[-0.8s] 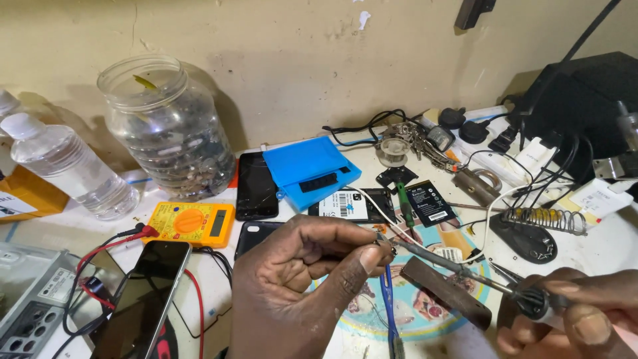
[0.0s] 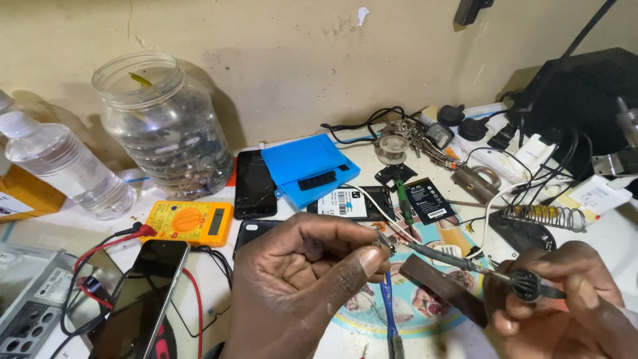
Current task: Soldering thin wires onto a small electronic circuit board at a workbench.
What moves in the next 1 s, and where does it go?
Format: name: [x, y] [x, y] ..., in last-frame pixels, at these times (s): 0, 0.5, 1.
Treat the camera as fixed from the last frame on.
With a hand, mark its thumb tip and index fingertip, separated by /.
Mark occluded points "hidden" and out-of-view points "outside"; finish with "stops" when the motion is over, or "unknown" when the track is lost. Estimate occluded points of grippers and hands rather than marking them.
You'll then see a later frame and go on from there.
small circuit board: [387, 242] [390, 249] [394, 259]
left hand: [377, 254]/[371, 234] [385, 259]/[378, 239] [389, 260]/[383, 244]
right hand: [571, 279]/[543, 282] [555, 275]/[534, 281] [554, 275]/[525, 282]

